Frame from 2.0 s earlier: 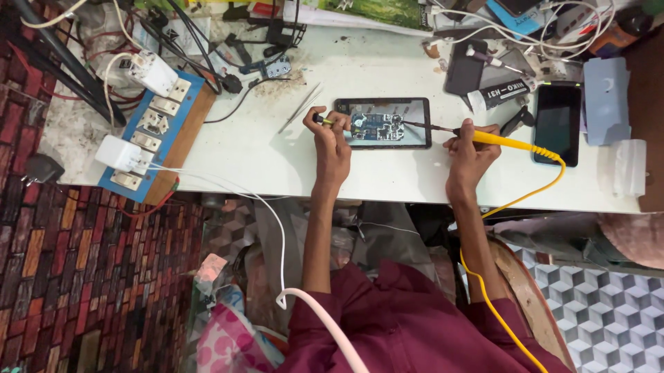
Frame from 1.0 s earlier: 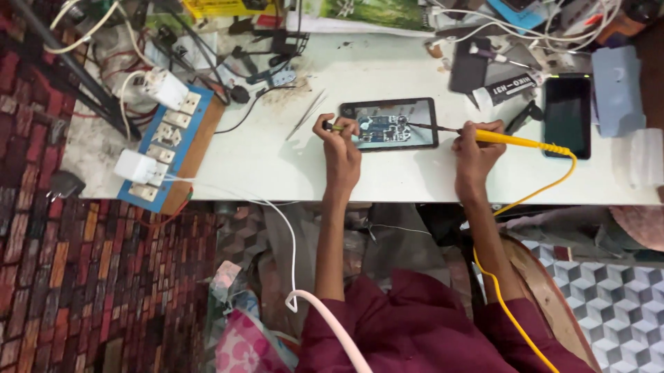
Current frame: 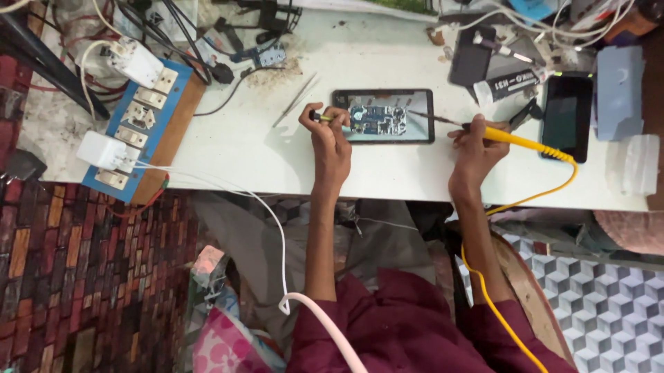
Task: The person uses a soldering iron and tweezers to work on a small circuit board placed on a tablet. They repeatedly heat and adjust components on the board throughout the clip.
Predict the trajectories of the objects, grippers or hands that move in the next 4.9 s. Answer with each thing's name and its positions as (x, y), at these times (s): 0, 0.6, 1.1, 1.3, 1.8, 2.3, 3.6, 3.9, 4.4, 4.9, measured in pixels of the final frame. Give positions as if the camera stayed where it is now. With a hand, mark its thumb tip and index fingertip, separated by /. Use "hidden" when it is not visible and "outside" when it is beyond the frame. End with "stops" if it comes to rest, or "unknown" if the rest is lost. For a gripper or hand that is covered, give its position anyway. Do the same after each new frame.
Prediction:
yellow soldering iron: (497, 135) (496, 135) (495, 135) (491, 134) (488, 134) (489, 132) (489, 131) (487, 132) stops
right hand: (479, 116)/(479, 126) (479, 115)/(478, 126) (475, 117)/(478, 130) (472, 116)/(473, 129) (469, 117)/(471, 128) (470, 116)/(471, 127) (470, 114)/(473, 124) (468, 115)/(472, 124) (463, 115)/(467, 124) (462, 113)/(466, 123)

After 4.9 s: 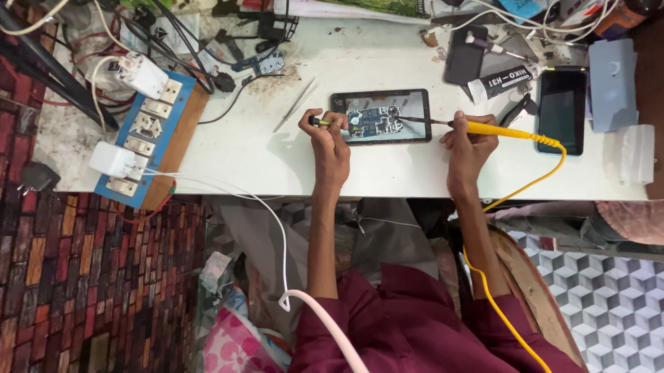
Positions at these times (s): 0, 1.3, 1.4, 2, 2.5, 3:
yellow soldering iron: (479, 127) (480, 125) (480, 125) (481, 127) (466, 125) (465, 125)
right hand: (459, 112)/(463, 122) (459, 110)/(459, 120) (458, 110)/(459, 120) (459, 110)/(462, 120) (441, 114)/(447, 121) (440, 113)/(445, 120)

